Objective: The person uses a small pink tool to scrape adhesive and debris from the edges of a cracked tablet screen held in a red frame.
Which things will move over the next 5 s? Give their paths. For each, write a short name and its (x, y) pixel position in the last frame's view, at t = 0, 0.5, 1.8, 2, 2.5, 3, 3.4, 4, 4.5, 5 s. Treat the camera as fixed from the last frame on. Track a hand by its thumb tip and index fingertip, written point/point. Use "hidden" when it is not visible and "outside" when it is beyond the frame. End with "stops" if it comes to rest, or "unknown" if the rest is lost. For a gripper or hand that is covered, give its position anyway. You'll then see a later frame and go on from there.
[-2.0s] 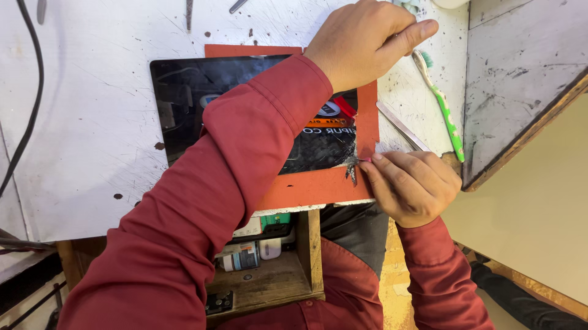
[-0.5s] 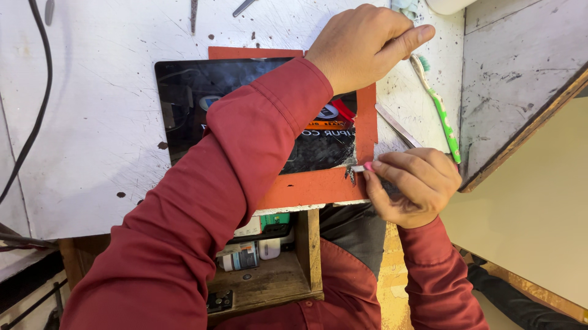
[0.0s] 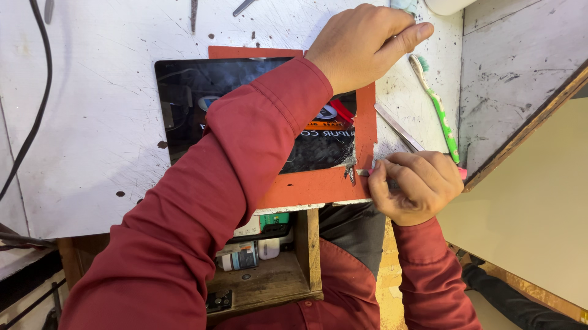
small pink utility knife: (370, 171) (401, 166) (367, 167) (363, 166) (363, 162) (363, 161) (365, 158) (369, 165) (367, 160) (366, 159)
right hand: (381, 160)/(385, 169) (374, 160)/(414, 146) (364, 166)/(378, 163) (361, 167)/(374, 162) (362, 162)/(373, 161) (360, 159)/(375, 156) (364, 157)/(376, 152) (367, 161)/(380, 161) stops

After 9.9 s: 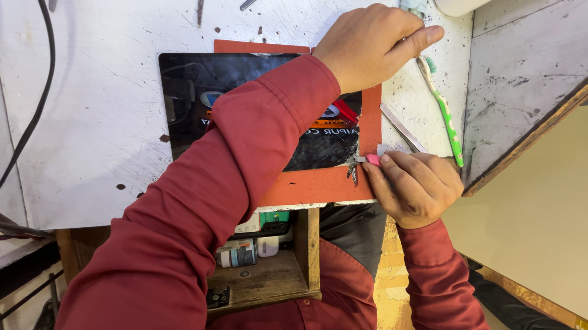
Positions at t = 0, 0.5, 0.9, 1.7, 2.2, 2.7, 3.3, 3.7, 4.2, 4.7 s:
small pink utility knife: (372, 159) (373, 159) (373, 158) (371, 159) (371, 158) (371, 160) (372, 163) (375, 167) (379, 176) (381, 178)
right hand: (371, 159)/(383, 156) (368, 158)/(382, 160) (370, 159)/(384, 156) (368, 157)/(384, 152) (369, 156)/(385, 154) (368, 159)/(383, 155) (369, 159)/(383, 160) (371, 164)/(388, 164) (375, 174)/(389, 176) (382, 181)/(393, 180)

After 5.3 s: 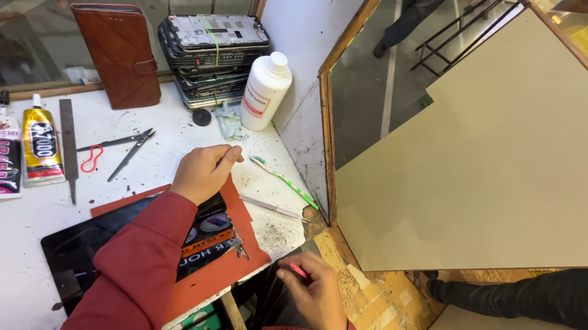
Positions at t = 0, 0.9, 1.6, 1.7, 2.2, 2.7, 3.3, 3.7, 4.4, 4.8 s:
small pink utility knife: (298, 270) (336, 304) (308, 287) (317, 286) (333, 261) (362, 252) (322, 210) (280, 236) (273, 252) (269, 252)
left hand: (241, 148)/(242, 158) (279, 132)/(275, 148) (236, 163)/(240, 172) (235, 158)/(237, 169) (255, 145)/(255, 156) (249, 145)/(249, 156) (308, 132)/(304, 146) (272, 154)/(270, 164) (264, 170)/(253, 184) (266, 169)/(252, 185)
right hand: (281, 273)/(283, 267) (328, 292)/(338, 305) (305, 287)/(310, 276) (314, 293)/(314, 282) (333, 258)/(326, 258) (353, 249)/(344, 243) (316, 214)/(309, 197) (283, 241)/(276, 219) (276, 252)/(276, 242) (272, 253)/(272, 245)

